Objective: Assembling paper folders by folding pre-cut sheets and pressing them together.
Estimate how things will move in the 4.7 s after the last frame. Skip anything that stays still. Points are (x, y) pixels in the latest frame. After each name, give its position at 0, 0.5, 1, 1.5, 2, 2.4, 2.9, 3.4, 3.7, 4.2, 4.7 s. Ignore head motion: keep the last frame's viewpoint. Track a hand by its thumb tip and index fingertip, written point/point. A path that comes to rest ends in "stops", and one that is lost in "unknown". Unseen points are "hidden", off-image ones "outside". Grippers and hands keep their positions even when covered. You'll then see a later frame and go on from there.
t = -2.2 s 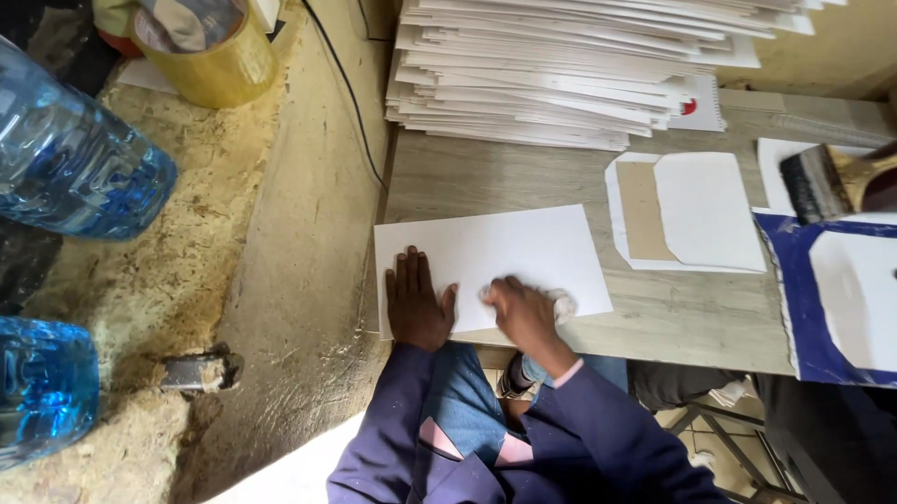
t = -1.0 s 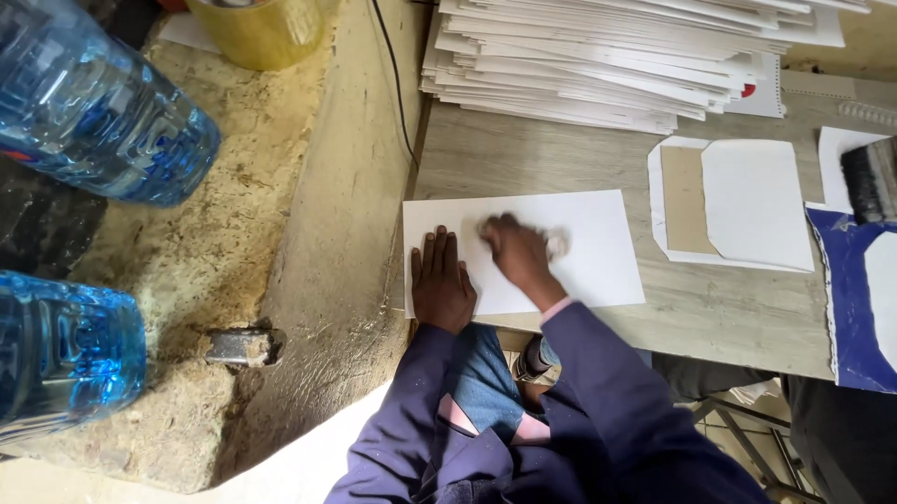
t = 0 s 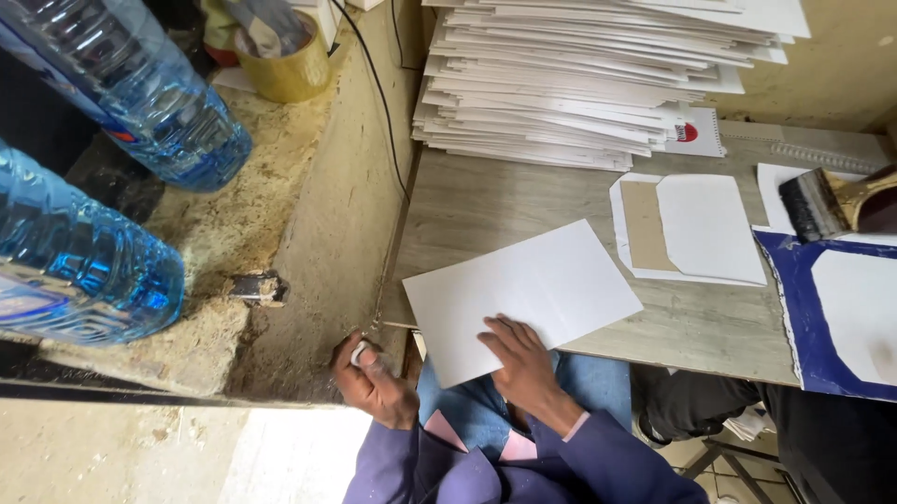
white paper-covered folder board: (521, 301) (797, 239) outside outside outside outside outside outside outside hidden hidden
crumpled white cloth: (360, 354) (454, 280) (458, 279) (426, 262) (469, 237) (507, 202) (528, 180) stops
white folder sheet with cardboard panels: (685, 228) (685, 228) (685, 228) (685, 228) (683, 222) (677, 224) (675, 293) (603, 328) (569, 326) (611, 302) (583, 289)
left hand: (369, 351)/(360, 335) (466, 300)/(464, 273) (468, 293)/(467, 276) (455, 289)/(452, 270) (471, 269)/(485, 247) (506, 233)/(521, 214) (541, 223)/(546, 203) (515, 370)/(511, 368) (502, 338)/(494, 332) (470, 303)/(464, 274) (473, 233)/(465, 235)
right hand: (512, 362)/(483, 332) (893, 303)/outside outside (598, 234)/(605, 221) (679, 251)/(724, 231) (716, 239)/(736, 247) (726, 325)/(724, 325) (645, 336)/(632, 316) (607, 329)/(595, 309) (703, 293)/(640, 282) (652, 268)/(649, 268)

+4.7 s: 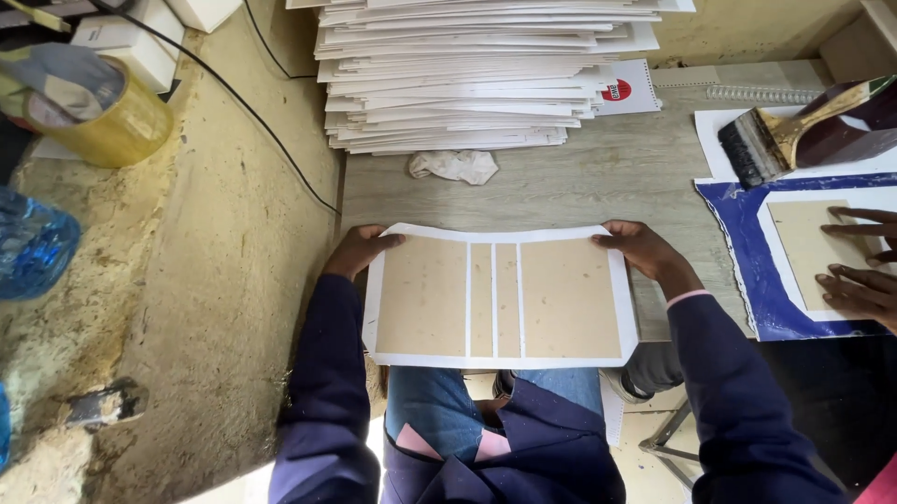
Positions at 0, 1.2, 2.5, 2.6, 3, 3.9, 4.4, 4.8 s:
crumpled white cloth: (454, 165) (454, 165) (454, 165) (454, 165) (425, 220) (348, 223) (377, 211) (377, 211)
white folder sheet with cardboard panels: (498, 297) (449, 261) (465, 277) (454, 278) (433, 268) (426, 276) (443, 367) (452, 452)
left hand: (404, 238)/(400, 239) (468, 265)/(473, 244) (430, 255)/(417, 230) (429, 254)/(417, 233) (417, 252)/(417, 237) (438, 288)/(431, 291) (406, 364)/(398, 360) (418, 318)/(404, 303)
right hand: (593, 241)/(591, 240) (481, 252)/(488, 235) (509, 248)/(533, 244) (510, 233)/(525, 234) (452, 228)/(444, 218) (352, 243)/(354, 225) (493, 282)/(515, 279) (416, 271)/(386, 211)

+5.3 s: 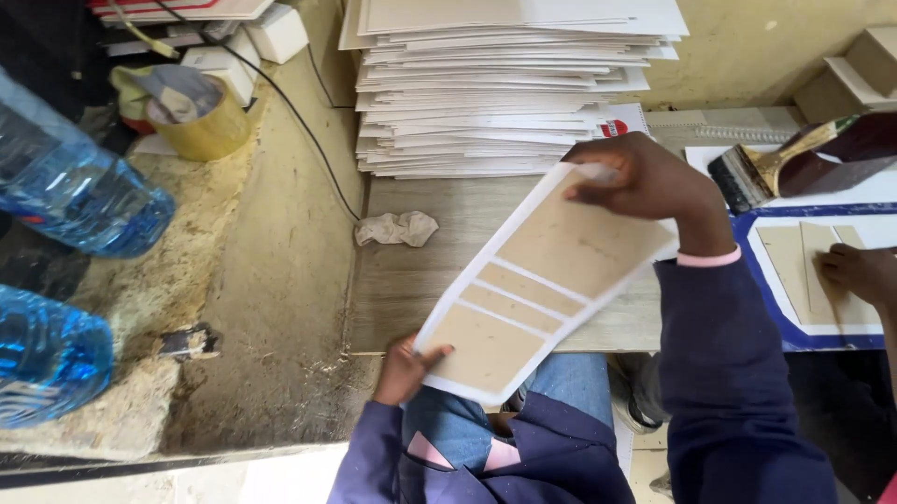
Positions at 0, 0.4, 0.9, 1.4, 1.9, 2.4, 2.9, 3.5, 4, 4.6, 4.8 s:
crumpled white cloth: (397, 228) (397, 228) (397, 228) (397, 228) (397, 228) (397, 228) (406, 209) (580, 242) (468, 237) (445, 212) (478, 184)
white folder sheet with cardboard panels: (530, 291) (497, 297) (496, 302) (495, 306) (496, 306) (494, 303) (498, 302) (491, 301) stops
left hand: (453, 345)/(442, 338) (411, 253)/(408, 251) (456, 256)/(459, 249) (478, 269)/(476, 249) (476, 267)/(478, 262) (456, 270)/(442, 239) (456, 274)/(443, 259) (443, 270)/(428, 244) (436, 270)/(427, 250) (433, 274)/(428, 287) (431, 353)/(435, 385)
right hand: (569, 196)/(559, 175) (573, 253)/(574, 240) (478, 271)/(492, 243) (491, 278)/(488, 259) (501, 272)/(519, 257) (517, 266)/(546, 248) (422, 241)/(397, 223) (575, 257)/(581, 248) (465, 251)/(466, 246) (439, 225)/(429, 211) (501, 236)/(500, 237)

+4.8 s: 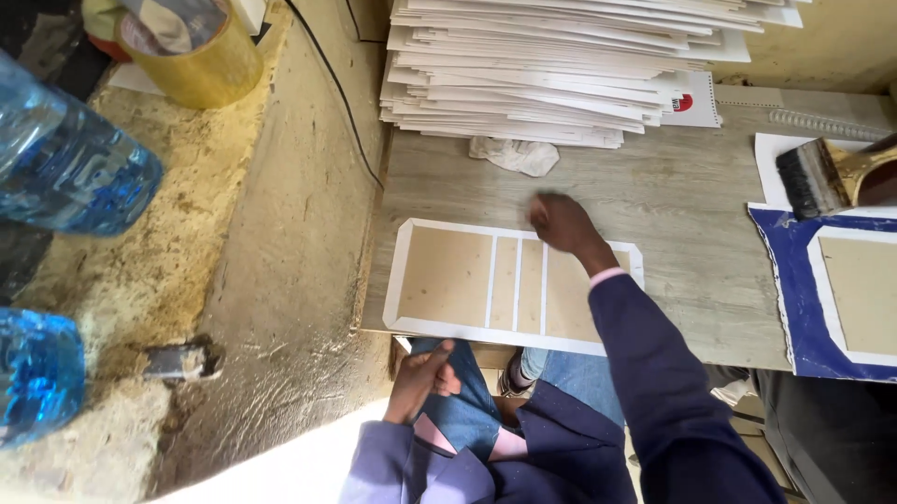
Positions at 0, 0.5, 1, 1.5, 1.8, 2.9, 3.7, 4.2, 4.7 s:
white folder sheet with cardboard panels: (513, 286) (495, 335) (509, 318) (515, 324) (516, 325) (521, 327) stops
left hand: (451, 344)/(452, 376) (414, 287)/(417, 275) (440, 203)/(440, 190) (456, 202)/(457, 190) (459, 205)/(459, 193) (459, 224)/(463, 216) (473, 217)/(476, 211) (490, 233)/(489, 219) (489, 236)/(491, 221)
right hand: (538, 218)/(536, 219) (528, 236)/(515, 233) (563, 198)/(558, 185) (572, 203)/(571, 203) (581, 209)/(573, 212) (588, 214)/(578, 222) (488, 229)/(500, 201) (502, 234)/(505, 222) (537, 189)/(534, 185)

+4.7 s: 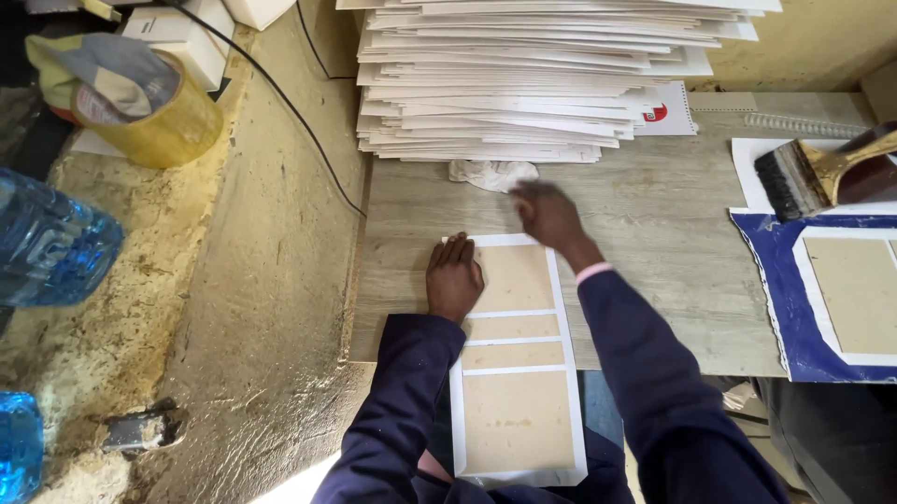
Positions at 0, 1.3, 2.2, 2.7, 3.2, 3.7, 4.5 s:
white folder sheet with cardboard panels: (513, 346) (516, 393) (557, 373) (509, 345) (508, 347) (504, 351) (509, 354)
left hand: (471, 258)/(472, 243) (424, 279)/(422, 258) (431, 307)/(442, 282) (443, 240)/(448, 227) (444, 239)/(447, 232) (445, 241)/(446, 234) (450, 248)/(451, 245)
right hand: (516, 208)/(514, 204) (565, 383)/(554, 386) (669, 352)/(677, 312) (574, 238)/(567, 234) (572, 235)/(572, 233) (577, 241)/(572, 239) (582, 248)/(579, 249)

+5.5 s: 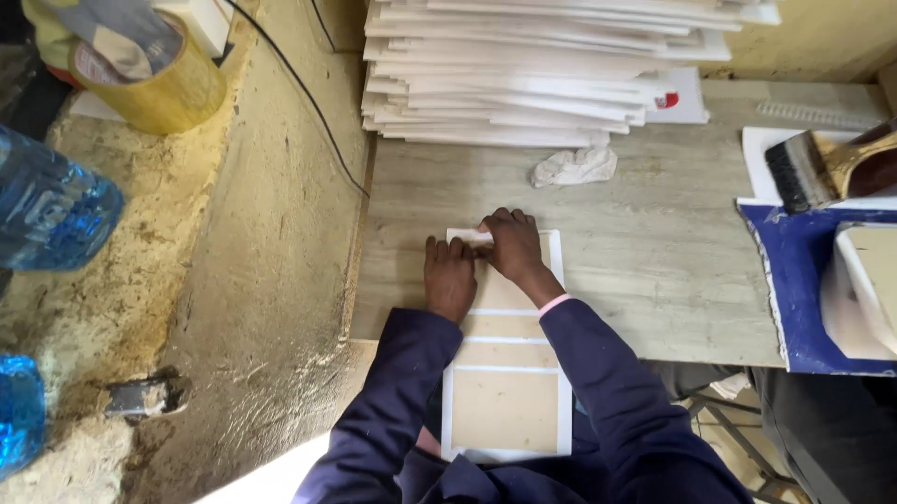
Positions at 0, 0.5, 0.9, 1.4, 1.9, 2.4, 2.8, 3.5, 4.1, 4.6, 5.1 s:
crumpled white cloth: (575, 167) (575, 167) (572, 166) (576, 239) (620, 291) (621, 294) (645, 296) (517, 209) (496, 207) (494, 281) (489, 253)
white folder sheet with cardboard panels: (505, 339) (508, 340) (509, 341) (507, 342) (518, 351) (526, 128) (479, 260) stops
left hand: (472, 255)/(469, 249) (472, 253)/(474, 237) (476, 252)/(480, 234) (470, 259)/(472, 251) (449, 334)/(459, 324) (483, 252)/(502, 193) (460, 288)/(454, 259) (444, 259)/(442, 237) (437, 264)/(444, 240) (431, 257)/(426, 233) (428, 256)/(426, 234)
right hand: (481, 251)/(487, 234) (504, 255)/(531, 235) (539, 184)/(540, 168) (551, 248)/(555, 247) (594, 292)/(600, 290) (594, 294)/(600, 291) (639, 289)/(645, 288) (491, 222)/(491, 221) (472, 209)/(469, 205) (466, 291)/(457, 286) (470, 268)/(472, 272)

